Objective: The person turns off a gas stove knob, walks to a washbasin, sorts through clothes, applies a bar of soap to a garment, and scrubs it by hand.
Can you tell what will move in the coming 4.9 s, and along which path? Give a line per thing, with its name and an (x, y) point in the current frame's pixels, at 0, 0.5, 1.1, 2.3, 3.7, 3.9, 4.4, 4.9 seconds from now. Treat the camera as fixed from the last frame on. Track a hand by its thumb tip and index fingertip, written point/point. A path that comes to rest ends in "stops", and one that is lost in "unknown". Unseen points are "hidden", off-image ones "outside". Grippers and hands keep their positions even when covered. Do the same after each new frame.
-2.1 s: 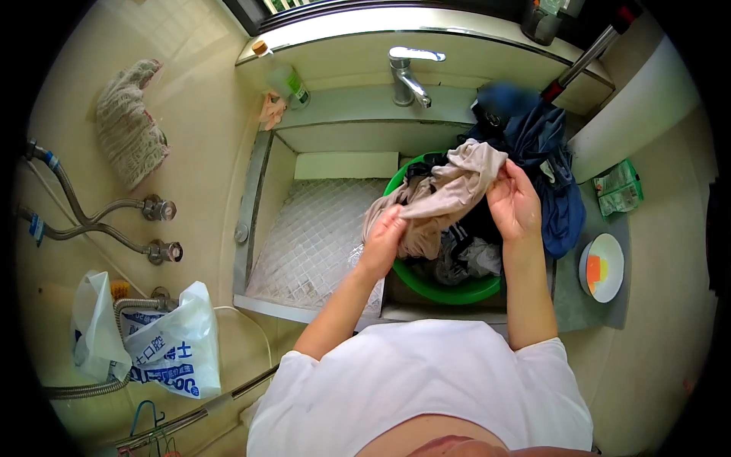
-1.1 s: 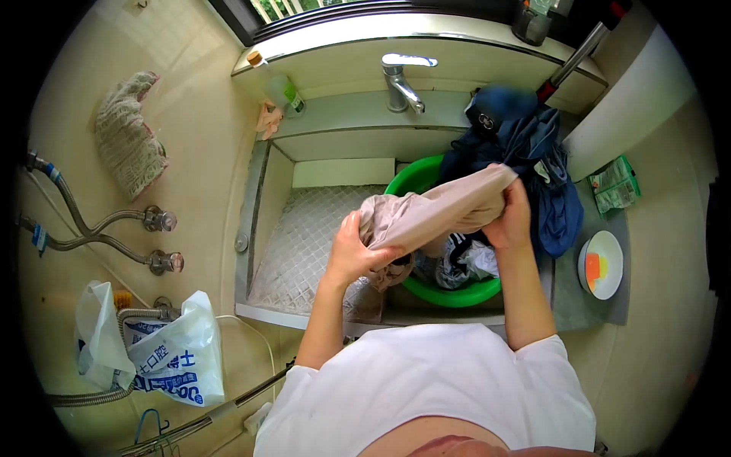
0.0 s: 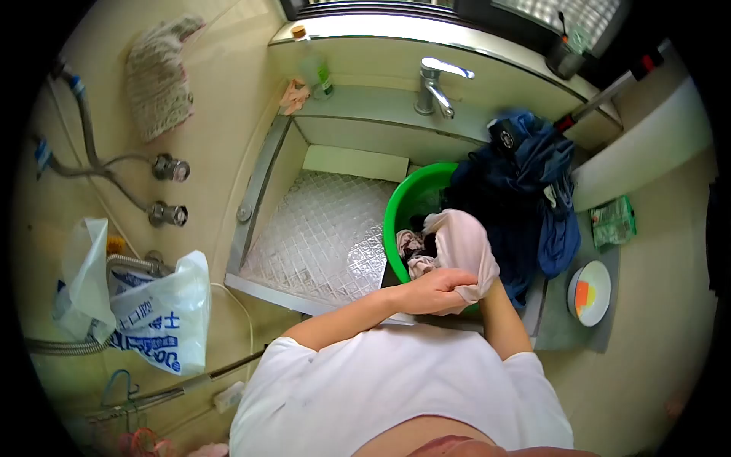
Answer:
beige shirt with black trim: (457, 249) (455, 240) (466, 236) (445, 214) (331, 220) (331, 218) (325, 226) (345, 233)
left hand: (465, 302)/(481, 290) (462, 311)/(482, 288) (463, 292)/(467, 268) (417, 271)/(411, 250) (272, 272)/(271, 255) (261, 286)/(260, 263) (251, 280)/(247, 261) (297, 273)/(292, 269)
right hand: (449, 226)/(439, 216) (468, 213)/(458, 203) (474, 197)/(466, 184) (561, 120)/(533, 110) (430, 237)/(425, 233) (427, 245)/(423, 241) (418, 280)/(417, 276) (473, 283)/(471, 281)

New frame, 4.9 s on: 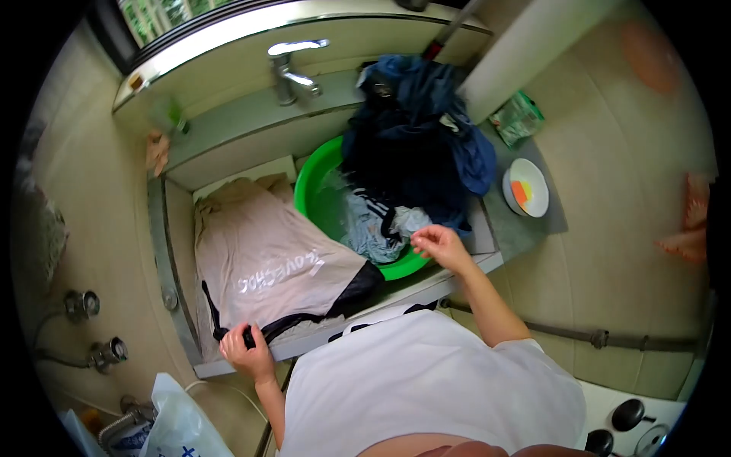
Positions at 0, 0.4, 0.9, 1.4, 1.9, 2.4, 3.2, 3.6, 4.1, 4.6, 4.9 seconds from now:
right hand: (418, 239)/(415, 238) (540, 190)/(539, 187) (523, 192)/(529, 184) (534, 197)/(535, 185) (533, 184)/(529, 178) (530, 192)/(530, 189) (522, 195)/(524, 185) (528, 194)/(526, 188) (524, 194)/(526, 187) (535, 178)/(531, 173) (536, 170)/(532, 170)

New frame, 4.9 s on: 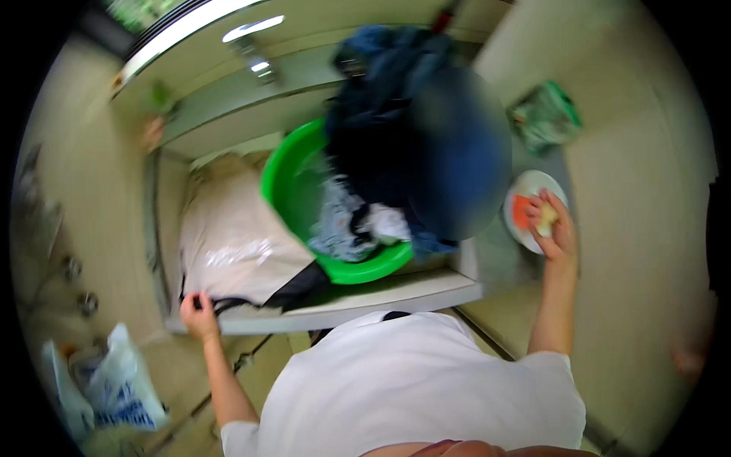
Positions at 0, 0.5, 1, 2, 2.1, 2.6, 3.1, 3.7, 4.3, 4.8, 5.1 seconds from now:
beige shirt with black trim: (240, 240) (207, 254) (182, 258) (189, 249) (193, 253) (221, 239) (220, 243) (208, 253) (205, 252) (209, 244) (208, 246)
small pale yellow soap bar: (547, 216) hidden hidden hidden hidden (240, 233) hidden hidden hidden hidden hidden
left hand: (203, 294)/(198, 295) (178, 312)/(187, 314) (186, 307)/(187, 314) (189, 305)/(189, 311) (189, 303)/(188, 309) (194, 304)/(193, 308) (193, 301)/(193, 306) (195, 302)/(192, 308) (240, 306)/(234, 302) stops
right hand: (548, 196)/(542, 194) (228, 262)/(222, 258) (203, 285)/(201, 279) (206, 288)/(203, 282) (206, 255)/(203, 246) (236, 230)/(231, 222) (302, 218)/(305, 206) (317, 256)/(311, 247) (323, 247)/(320, 237) (313, 196)/(312, 186) (298, 209)/(297, 191)

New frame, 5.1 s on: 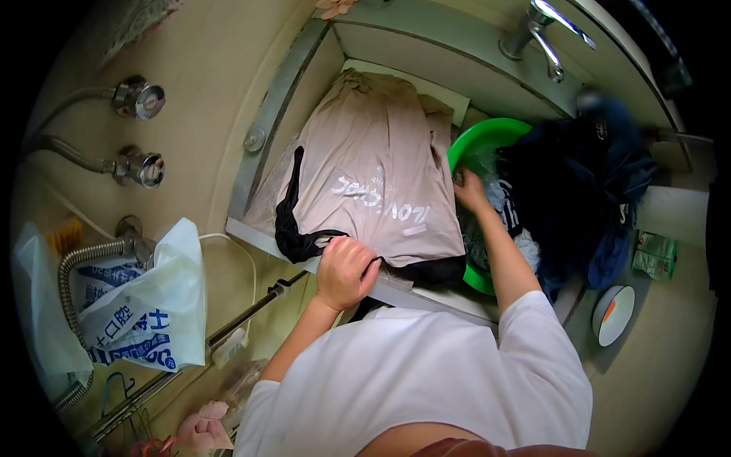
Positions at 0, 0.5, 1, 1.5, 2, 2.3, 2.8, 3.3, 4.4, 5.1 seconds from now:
beige shirt with black trim: (375, 177) (356, 177) (342, 188) (354, 184) (342, 181) (346, 172) (344, 159) (348, 161) (346, 160) (355, 158)
small pale yellow soap bar: hidden hidden (390, 223) (390, 225) (435, 212) (383, 264) hidden hidden hidden hidden
left hand: (376, 262)/(370, 260) (371, 258)/(360, 265) (375, 262)/(356, 269) (383, 246)/(356, 256) (388, 240)/(381, 245) (370, 174)/(382, 178) (380, 161)/(393, 154) (374, 161)/(389, 152) (371, 155)/(397, 146) (376, 157)/(397, 146)
right hand: (449, 184)/(456, 165) (383, 230)/(383, 219) (385, 211)/(384, 205) (379, 237)/(380, 227) (408, 221)/(413, 208) (365, 273)/(378, 255) (377, 156)/(384, 150) (360, 190)/(369, 184) (385, 149)/(389, 144) (394, 208)/(403, 196)

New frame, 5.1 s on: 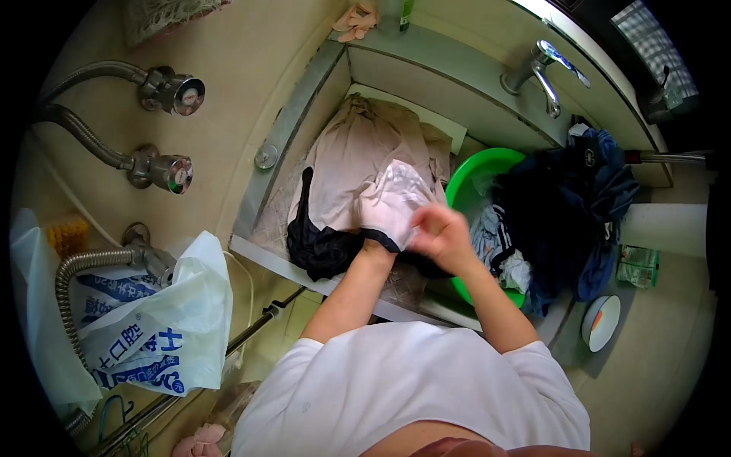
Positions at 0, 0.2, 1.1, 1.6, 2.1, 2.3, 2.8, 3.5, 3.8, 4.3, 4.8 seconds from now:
beige shirt with black trim: (371, 183) (374, 184) (364, 193) (371, 197) (373, 188) (379, 188) (390, 188) (383, 203) (373, 216) (369, 202) (369, 201)
small pale yellow soap bar: hidden hidden hidden hidden hidden hidden hidden (404, 267) (363, 301) hidden hidden
left hand: (392, 183)/(412, 173) (393, 183)/(406, 169) (389, 199)/(400, 186) (393, 201)/(403, 189) (387, 203)/(397, 193) (391, 199)/(401, 189) (396, 191)/(404, 183) (386, 247)/(389, 243) (379, 226)/(394, 231) (387, 220)/(402, 222) (381, 218)/(396, 218)
right hand: (411, 231)/(419, 220) (395, 253)/(402, 239) (381, 204)/(378, 197) (399, 188)/(402, 182) (379, 215)/(386, 208) (391, 192)/(398, 184) (412, 172)/(417, 168) (384, 270)/(388, 269) (346, 312)/(350, 306) (388, 210)/(394, 206) (406, 184)/(408, 176)

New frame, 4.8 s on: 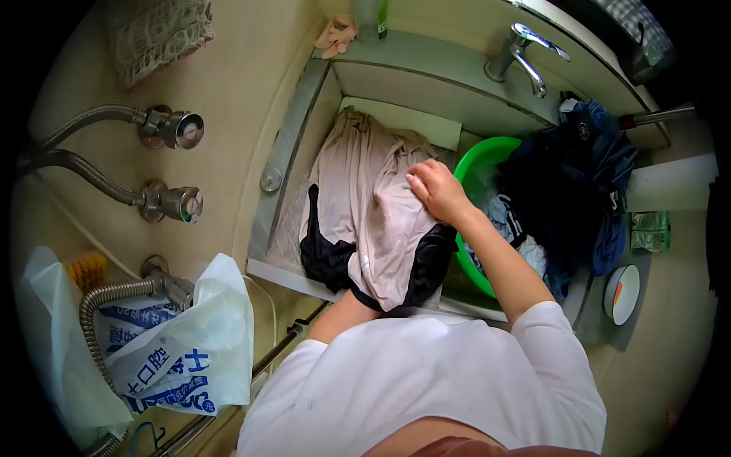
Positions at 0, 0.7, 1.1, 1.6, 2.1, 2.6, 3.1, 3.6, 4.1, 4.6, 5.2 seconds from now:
beige shirt with black trim: (375, 208) (377, 206) (388, 214) (383, 208) (379, 212) (380, 207) (382, 210) (391, 210) (384, 212) (370, 210) (372, 208)
left hand: (389, 223)/(403, 221) (386, 229)/(400, 226) (393, 216)/(406, 214) (404, 204)/(417, 202) (409, 201)/(420, 198) (396, 198)/(417, 189) (422, 199)/(430, 185) (367, 224)/(404, 210) (432, 209)/(423, 184) (411, 200)/(418, 183) (413, 206)/(416, 187)
right hand: (408, 186)/(409, 179) (446, 196)/(449, 201) (468, 244)/(476, 249) (462, 273)/(473, 275) (403, 181)/(406, 175) (408, 173)/(415, 173) (438, 179)/(442, 183) (515, 168)/(512, 167) (496, 193)/(491, 196) (396, 189)/(398, 183) (391, 199)/(392, 192)

